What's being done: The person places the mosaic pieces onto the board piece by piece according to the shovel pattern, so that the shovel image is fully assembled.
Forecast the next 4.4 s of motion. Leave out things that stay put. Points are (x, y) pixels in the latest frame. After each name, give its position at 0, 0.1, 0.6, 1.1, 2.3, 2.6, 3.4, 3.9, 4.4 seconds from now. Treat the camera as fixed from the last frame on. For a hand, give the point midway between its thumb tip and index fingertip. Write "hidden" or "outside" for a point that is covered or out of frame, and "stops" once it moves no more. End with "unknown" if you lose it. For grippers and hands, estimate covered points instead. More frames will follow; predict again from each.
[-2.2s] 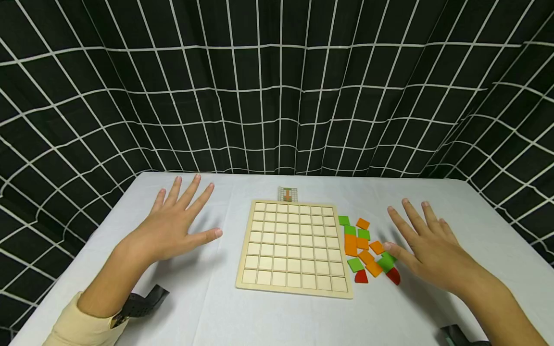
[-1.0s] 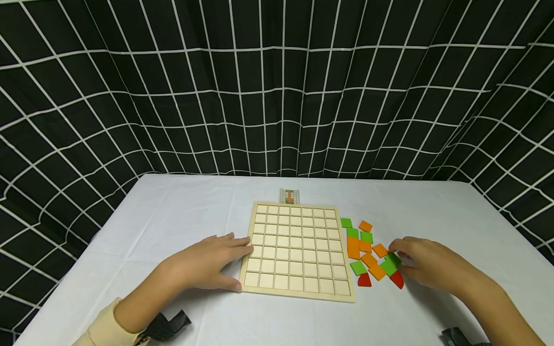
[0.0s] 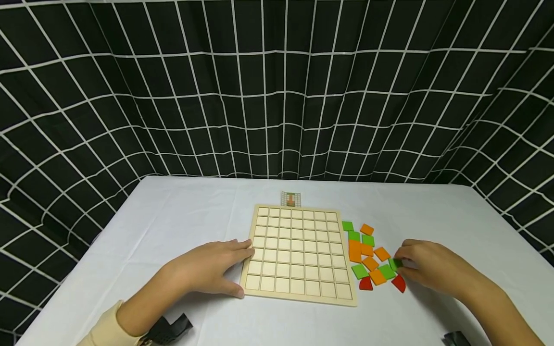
green square tile: (396, 263) (396, 263) (395, 260) (390, 254) (351, 233) (345, 230) (329, 227) (319, 225) (312, 221)
right hand: (403, 271) (403, 270) (402, 268) (398, 262) (358, 239) (352, 236) (337, 232) (327, 229) (320, 226)

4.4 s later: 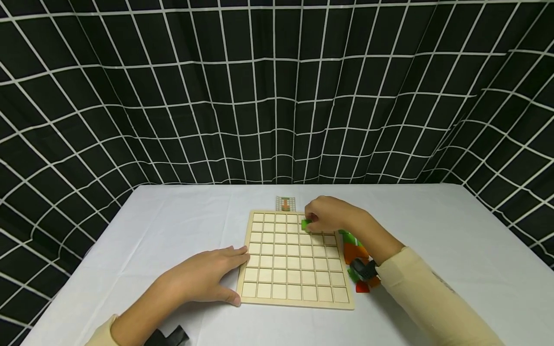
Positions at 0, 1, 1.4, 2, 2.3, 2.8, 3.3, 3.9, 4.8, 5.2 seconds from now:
green square tile: (306, 225) (295, 219) (289, 218) (282, 217) stops
right hand: (314, 229) (302, 223) (296, 222) (290, 222) (289, 221) (292, 224) (336, 214) (351, 230) (348, 225) (346, 230)

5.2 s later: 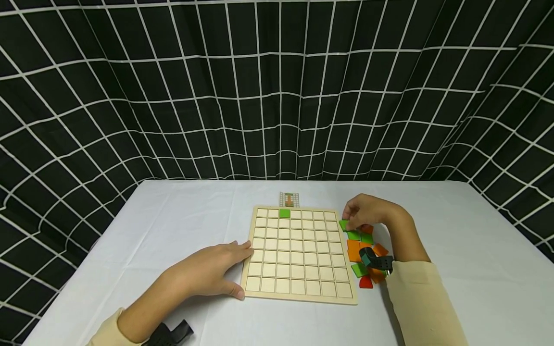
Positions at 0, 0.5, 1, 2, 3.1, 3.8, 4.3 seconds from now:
green square tile: (345, 225) (344, 224) (338, 215) (314, 217) (305, 215) (300, 214) (296, 214)
right hand: (350, 226) (352, 222) (346, 212) (322, 214) (314, 212) (309, 210) (306, 211)

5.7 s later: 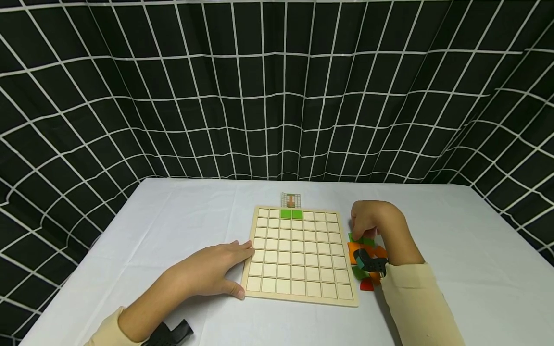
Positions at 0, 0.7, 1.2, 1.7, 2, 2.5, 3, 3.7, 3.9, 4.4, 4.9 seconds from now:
green square tile: (353, 237) (352, 240) (351, 232) (348, 225) (346, 222) (337, 214) (330, 214) (320, 216) (318, 216) (316, 215) (313, 214)
right hand: (361, 240) (358, 244) (355, 233) (354, 226) (353, 221) (344, 212) (336, 211) (327, 212) (326, 213) (324, 211) (321, 210)

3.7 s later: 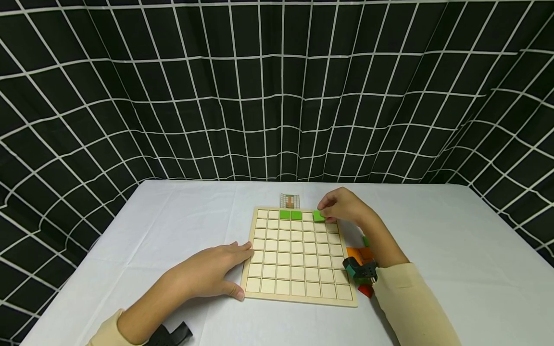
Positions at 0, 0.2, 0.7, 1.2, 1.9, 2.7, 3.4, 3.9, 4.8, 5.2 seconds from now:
orange square tile: (369, 230) (369, 230) (369, 230) (369, 230) (369, 230) (369, 230) (365, 229) (356, 229) (349, 227) (350, 225)
right hand: (326, 212) (324, 213) (322, 212) (320, 211) (317, 212) (371, 222) (375, 233) (367, 234) (362, 226) (362, 222)

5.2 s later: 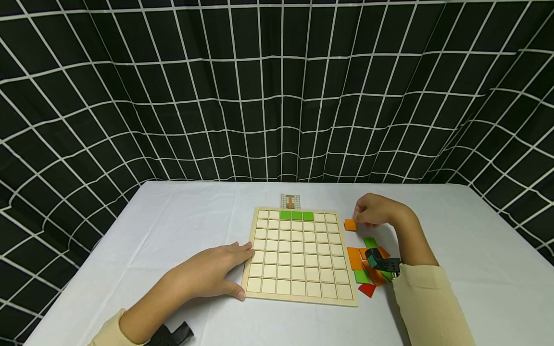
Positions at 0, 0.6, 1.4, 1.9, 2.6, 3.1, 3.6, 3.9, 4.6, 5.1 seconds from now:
orange square tile: (351, 225) (344, 217) (331, 220) (325, 221) (321, 225) (318, 225) (312, 226) (310, 225) (301, 224) (297, 225)
right hand: (362, 221) (356, 215) (343, 217) (338, 219) (333, 222) (330, 222) (325, 222) (322, 222) (313, 219) (309, 219)

